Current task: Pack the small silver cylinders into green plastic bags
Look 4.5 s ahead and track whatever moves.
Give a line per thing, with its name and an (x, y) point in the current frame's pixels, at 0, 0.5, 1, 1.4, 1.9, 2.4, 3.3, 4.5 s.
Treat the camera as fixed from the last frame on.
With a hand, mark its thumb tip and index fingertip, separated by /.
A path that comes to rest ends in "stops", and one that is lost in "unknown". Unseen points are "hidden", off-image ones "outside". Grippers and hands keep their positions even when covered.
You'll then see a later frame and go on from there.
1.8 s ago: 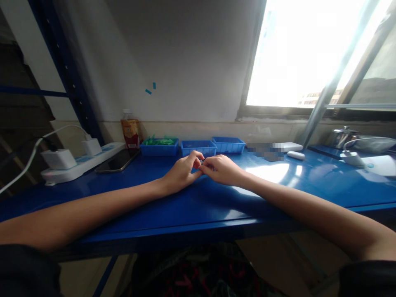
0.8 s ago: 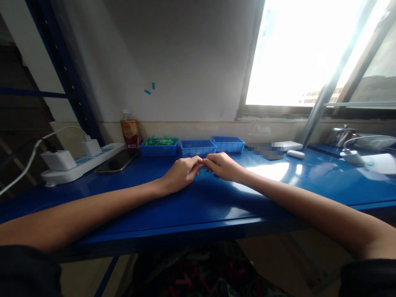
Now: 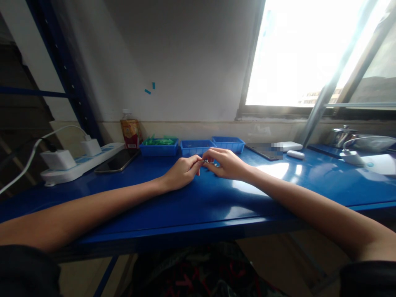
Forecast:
left hand: (204, 162)/(202, 172) (204, 167)/(204, 161) (201, 168)/(200, 163) (201, 168)/(199, 164) (205, 168)/(202, 167) (205, 168)/(202, 167) (202, 175)/(202, 177) outside/(194, 292)
right hand: (205, 165)/(204, 162) (205, 160)/(207, 161) (203, 168)/(205, 166) (202, 169)/(202, 163) (204, 169)/(200, 168) (205, 169)/(201, 169) (218, 156)/(216, 158) (220, 164)/(212, 162)

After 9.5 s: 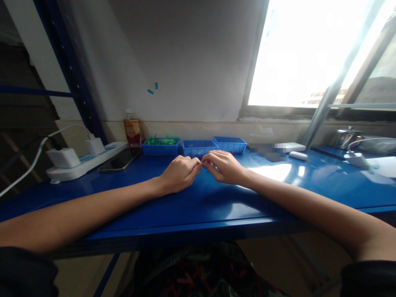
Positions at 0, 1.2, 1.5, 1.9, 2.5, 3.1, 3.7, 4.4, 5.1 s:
left hand: (202, 166)/(200, 171) (203, 170)/(202, 162) (201, 167)/(200, 166) (204, 168)/(204, 171) (206, 179)/(208, 170) (205, 178)/(208, 171) (205, 177)/(207, 172) (204, 167)/(201, 171) (203, 167)/(201, 164)
right hand: (205, 165)/(204, 165) (205, 163)/(207, 166) (204, 167)/(204, 166) (206, 166)/(205, 166) (229, 146)/(230, 145) (211, 167)/(204, 168) (207, 168)/(208, 167) (200, 171)/(202, 167) (204, 167)/(204, 165)

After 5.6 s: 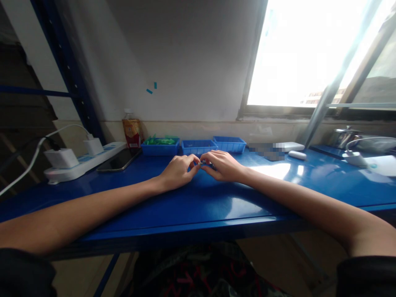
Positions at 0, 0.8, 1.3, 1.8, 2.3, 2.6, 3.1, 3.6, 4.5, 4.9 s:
small silver cylinder: (200, 163) (201, 165) (200, 164) (202, 164) (200, 163) (202, 164) (200, 163) (200, 163) (210, 146) hidden
right hand: (203, 168)/(201, 163) (203, 167)/(204, 167) (203, 168)/(202, 166) (204, 167)/(205, 169) (203, 168)/(201, 165) (203, 167)/(205, 168) (203, 169)/(202, 166) (203, 167)/(203, 166) (212, 148)/(211, 147) (226, 147)/(227, 144)

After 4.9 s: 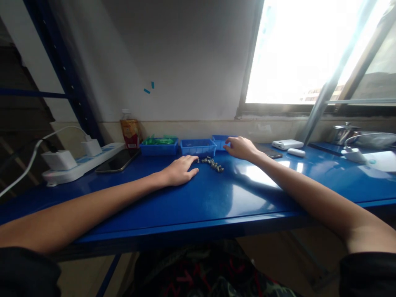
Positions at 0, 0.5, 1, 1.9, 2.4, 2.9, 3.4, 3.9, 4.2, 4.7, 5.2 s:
small silver cylinder: hidden (201, 159) (199, 161) (198, 161) (199, 160) (199, 161) (199, 160) (200, 160) (199, 161) (213, 137) hidden
left hand: (198, 170)/(199, 159) (198, 170)/(203, 165) (199, 169)/(200, 162) (200, 165)/(196, 166) (199, 164)/(195, 170) (199, 164)/(198, 166) (199, 163)/(196, 164) (200, 167)/(198, 159) (199, 164)/(198, 162) (202, 171)/(203, 163) (202, 173)/(204, 163)
right hand: (224, 146)/(226, 143) (204, 158)/(200, 157) (202, 164)/(200, 164) (203, 164)/(199, 162) (205, 163)/(199, 163) (202, 163)/(201, 162) (202, 165)/(200, 161) (202, 162)/(202, 162) (201, 163)/(202, 163) (216, 140)/(213, 138) (207, 162)/(204, 161)

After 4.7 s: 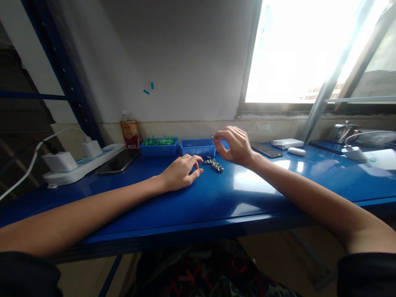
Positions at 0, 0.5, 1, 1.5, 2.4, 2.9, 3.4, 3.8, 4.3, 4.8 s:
left hand: (202, 171)/(204, 163) (202, 173)/(204, 163) (202, 172)/(203, 164) (200, 166)/(201, 165) (200, 165)/(198, 166) (200, 168)/(198, 163) (199, 163)/(197, 167) (200, 168)/(199, 162) (200, 164)/(199, 170) (203, 174)/(204, 175)
right hand: (216, 140)/(213, 138) (207, 162)/(205, 161) (206, 169)/(204, 165) (201, 168)/(201, 164) (204, 167)/(199, 165) (201, 163)/(203, 165) (202, 165)/(200, 163) (202, 163)/(204, 166) (201, 167)/(200, 165) (223, 146)/(224, 146)

